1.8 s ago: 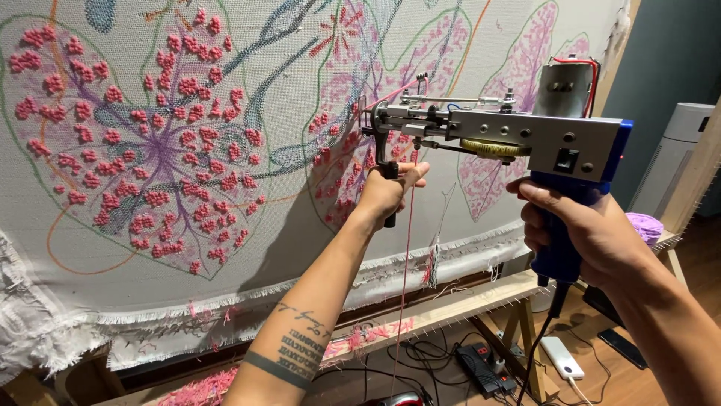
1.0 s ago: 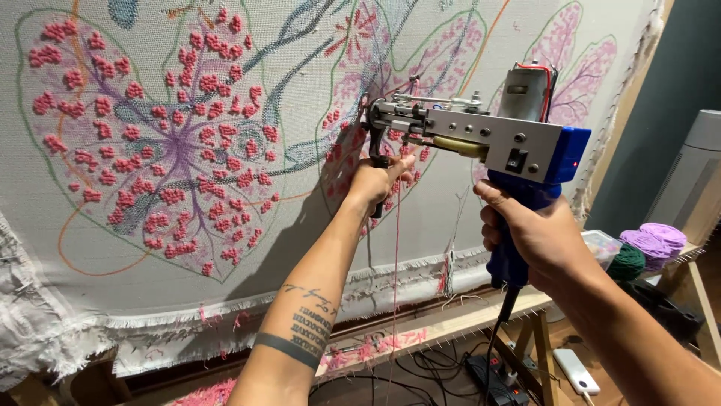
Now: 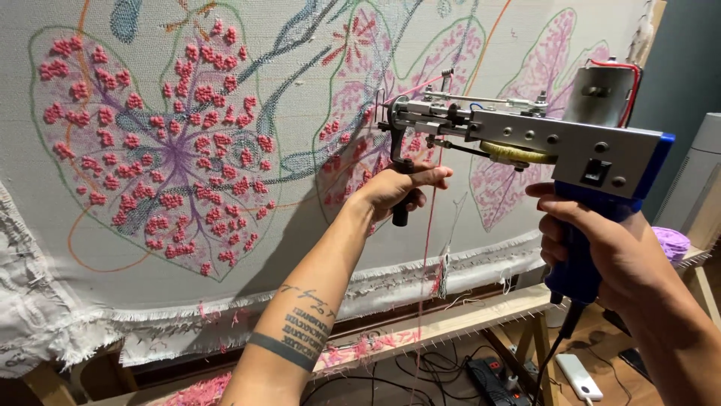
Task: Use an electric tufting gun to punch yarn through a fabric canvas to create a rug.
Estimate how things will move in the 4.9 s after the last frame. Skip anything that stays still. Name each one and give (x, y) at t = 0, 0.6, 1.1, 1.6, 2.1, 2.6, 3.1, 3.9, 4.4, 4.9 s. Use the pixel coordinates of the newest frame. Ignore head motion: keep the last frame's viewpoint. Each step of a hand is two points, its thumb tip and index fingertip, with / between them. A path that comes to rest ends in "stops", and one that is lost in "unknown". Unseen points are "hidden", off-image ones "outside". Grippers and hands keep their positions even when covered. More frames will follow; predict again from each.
silver and blue electric tufting gun: (558, 147) (551, 158) (510, 152) (515, 159) (487, 148) (498, 139) (553, 171) (546, 216) (530, 216) (509, 215)
pink yarn strand: (430, 226) (429, 231) (417, 228) (412, 229) (401, 220) (427, 224) (432, 223) (459, 228) (453, 231) (434, 232)
left hand: (446, 172)/(447, 176) (448, 193)/(447, 192) (435, 175)/(431, 179) (436, 178)/(432, 180) (423, 169)/(412, 180) (424, 163)/(421, 167) (436, 178)/(442, 184) (373, 134)/(358, 116) (353, 120)/(349, 118) (359, 136)/(355, 140)
right hand: (550, 204)/(534, 198) (547, 217)/(532, 208) (497, 200)/(501, 200) (499, 208)/(514, 212) (472, 198)/(484, 198) (483, 190)/(486, 191) (547, 226)/(526, 213) (534, 260)/(511, 241) (519, 259)/(502, 239) (498, 262)/(482, 241)

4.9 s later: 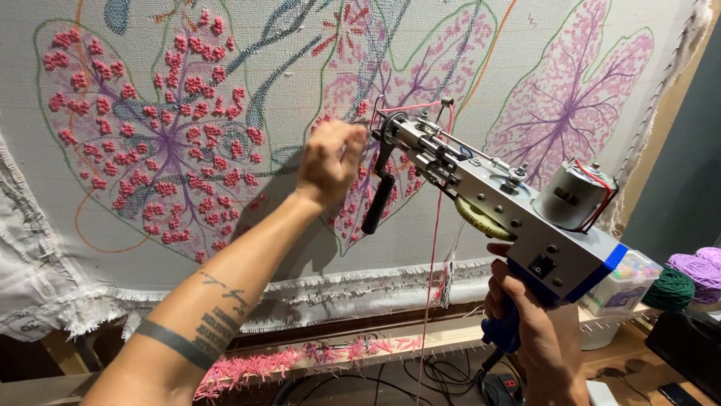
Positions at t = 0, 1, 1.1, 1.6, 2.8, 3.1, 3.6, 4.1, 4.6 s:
silver and blue electric tufting gun: (520, 226) (534, 225) (541, 225) (565, 223) (562, 222) (554, 214) (539, 200) (515, 192) (484, 169)
pink yarn strand: (435, 237) (435, 236) (438, 237) (444, 238) (458, 242) (445, 237) (428, 233) (429, 230) (411, 224)
left hand: (357, 131)/(356, 135) (412, 208)/(434, 193) (413, 209)/(438, 199) (428, 209)/(455, 213) (407, 187)/(398, 202) (401, 185)/(392, 201) (395, 179)/(390, 192) (387, 173)/(383, 182) (378, 157)/(371, 168)
right hand: (501, 277)/(490, 251) (521, 286)/(502, 254) (527, 281)/(507, 251) (553, 267)/(527, 253) (539, 270)/(521, 256) (532, 263)/(517, 250) (514, 250)/(506, 245) (492, 241)/(487, 233) (464, 222)/(466, 220)

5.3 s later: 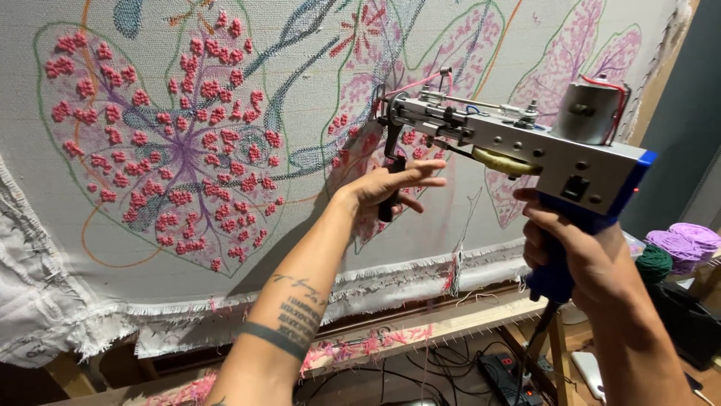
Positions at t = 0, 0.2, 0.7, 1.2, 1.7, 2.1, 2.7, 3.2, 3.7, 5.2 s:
silver and blue electric tufting gun: (546, 158) (565, 172) (587, 182) (598, 192) (597, 198) (602, 200) (598, 194) (574, 170) (517, 146) (630, 181)
pink yarn strand: (437, 220) (448, 226) (465, 229) (465, 237) (452, 243) (449, 243) (452, 240) (441, 227) (433, 216) (457, 222)
left hand: (422, 166)/(438, 167) (432, 185)/(447, 187) (441, 201)/(471, 183) (453, 216)/(481, 195) (458, 209)/(470, 214) (464, 225)/(466, 229) (452, 212)/(469, 202) (450, 177)/(457, 183) (441, 157)/(438, 168) (475, 200)/(473, 202)
right hand: (533, 214)/(520, 199) (556, 231)/(537, 209) (577, 242)/(552, 220) (582, 243)/(566, 231) (592, 255)/(565, 242) (593, 256)/(564, 243) (584, 245)/(557, 241) (559, 220)/(553, 227) (503, 201)/(511, 202) (615, 234)/(579, 223)

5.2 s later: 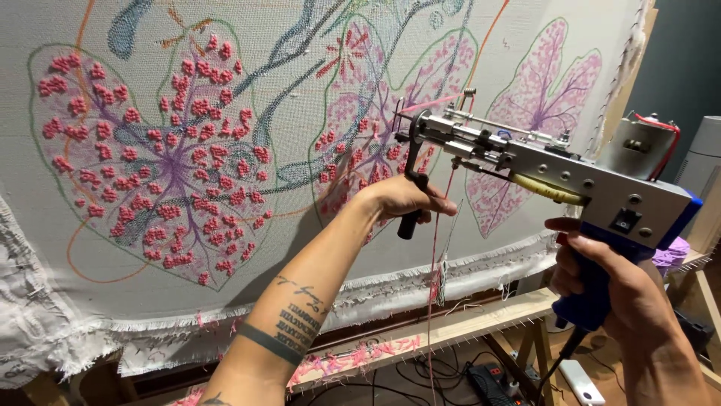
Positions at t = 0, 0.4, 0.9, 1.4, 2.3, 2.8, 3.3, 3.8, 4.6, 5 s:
silver and blue electric tufting gun: (589, 189) (558, 189) (528, 176) (486, 161) (549, 188) (575, 211) (573, 213) (551, 201) (533, 182) (533, 180)
pink yarn strand: (436, 231) (448, 236) (434, 234) (422, 229) (449, 233) (475, 237) (465, 245) (452, 244) (446, 239) (439, 240)
left hand: (453, 209)/(451, 212) (448, 215)/(450, 216) (441, 198)/(437, 203) (425, 177)/(417, 190) (439, 192)/(447, 193) (404, 162)/(387, 173) (368, 142)/(366, 142) (412, 207)/(408, 206) (434, 197)/(444, 188) (436, 206)/(437, 205)
right hand: (578, 238)/(547, 229) (549, 240)/(541, 242) (519, 227)/(515, 225) (475, 210)/(485, 210) (536, 236)/(520, 229) (564, 249)/(536, 243) (562, 261)/(539, 251) (540, 248)/(524, 239) (521, 230)/(515, 229) (522, 230)/(517, 226)

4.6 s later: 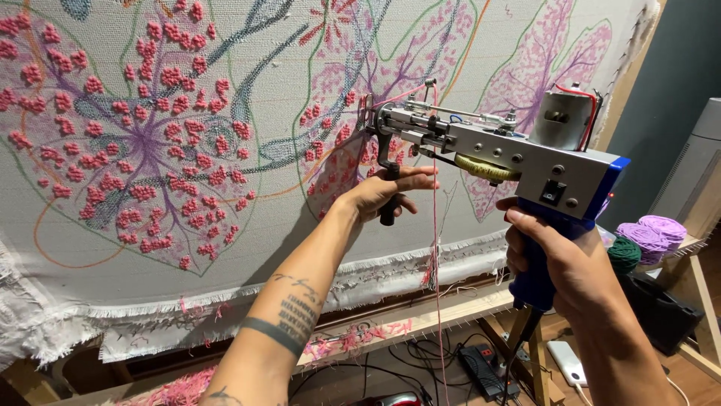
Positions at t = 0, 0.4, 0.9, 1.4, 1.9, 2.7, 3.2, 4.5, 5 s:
silver and blue electric tufting gun: (527, 165) (527, 162) (511, 154) (493, 132) (512, 130) (581, 169) (562, 169) (501, 132) (568, 158)
pink yarn strand: (436, 223) (428, 224) (426, 222) (430, 208) (445, 206) (431, 221) (433, 226) (430, 213) (453, 218)
left hand: (425, 180)/(435, 171) (426, 189)/(427, 188) (427, 186)/(425, 186) (416, 155)/(412, 161) (416, 150)/(414, 139) (446, 198)/(440, 202) (446, 198)/(451, 198) (421, 156)/(424, 157) (441, 173)/(453, 175)
right hand: (513, 215)/(507, 214) (514, 215)/(509, 211) (496, 205)/(501, 205) (475, 182)/(486, 192) (493, 183)/(502, 190) (567, 222)/(542, 214) (547, 221)/(535, 223) (486, 185)/(492, 193) (554, 216)/(539, 212)

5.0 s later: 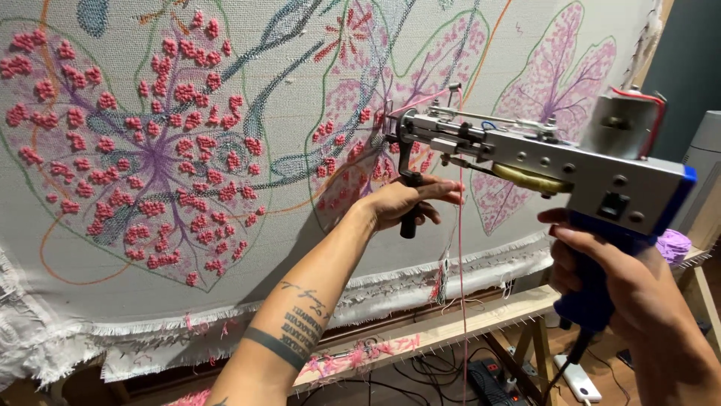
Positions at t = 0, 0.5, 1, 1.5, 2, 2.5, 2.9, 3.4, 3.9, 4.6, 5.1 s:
silver and blue electric tufting gun: (577, 174) (589, 188) (607, 189) (575, 184) (545, 170) (512, 152) (510, 144) (568, 193) (580, 205) (614, 212) (632, 238)
pink yarn strand: (461, 231) (461, 236) (450, 235) (442, 237) (447, 233) (431, 223) (465, 214) (463, 232) (470, 233) (458, 241) (473, 254)
left hand: (450, 186)/(460, 188) (459, 200)/(466, 202) (451, 206)/(446, 207) (451, 206)/(458, 210) (445, 188)/(450, 192) (434, 166)/(433, 175) (431, 159)/(429, 165) (448, 190)/(460, 191) (458, 191)/(465, 197) (461, 205)/(480, 210) (468, 228)/(489, 228)
right hand: (565, 232)/(549, 227) (574, 244)/(553, 236) (588, 244)/(556, 237) (562, 235)/(543, 238) (534, 222)/(532, 226) (496, 205)/(508, 208) (495, 195)/(504, 201) (555, 241)/(532, 226) (566, 250)/(540, 236) (601, 262)/(567, 244) (611, 279)/(571, 268)

